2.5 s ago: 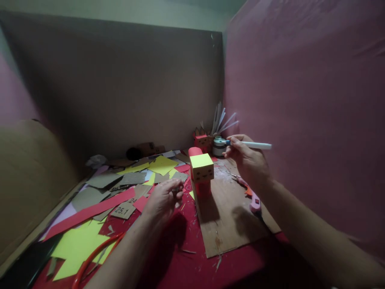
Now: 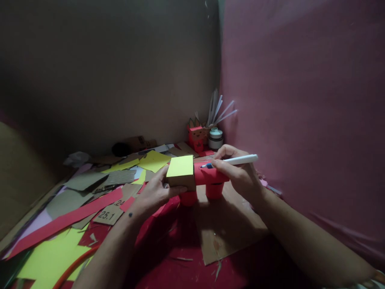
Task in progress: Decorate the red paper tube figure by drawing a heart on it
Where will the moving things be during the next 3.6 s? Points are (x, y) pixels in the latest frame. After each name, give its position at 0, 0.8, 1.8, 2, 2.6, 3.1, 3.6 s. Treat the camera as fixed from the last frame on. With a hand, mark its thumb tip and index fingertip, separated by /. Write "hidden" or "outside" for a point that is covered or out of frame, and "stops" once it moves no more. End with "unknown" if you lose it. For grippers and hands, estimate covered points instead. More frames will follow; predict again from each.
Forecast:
white marker pen with blue tip: (231, 161) (232, 159) (236, 167) (234, 167) (232, 165) (228, 164) (223, 167)
left hand: (188, 193)/(184, 171) (201, 192)/(194, 194) (218, 207)/(209, 194) stops
right hand: (213, 163)/(217, 167) (217, 153)/(214, 157) (215, 167)/(216, 165) (213, 166)/(215, 166) (212, 164)/(213, 167) (207, 165)/(211, 168) (203, 167)/(205, 172)

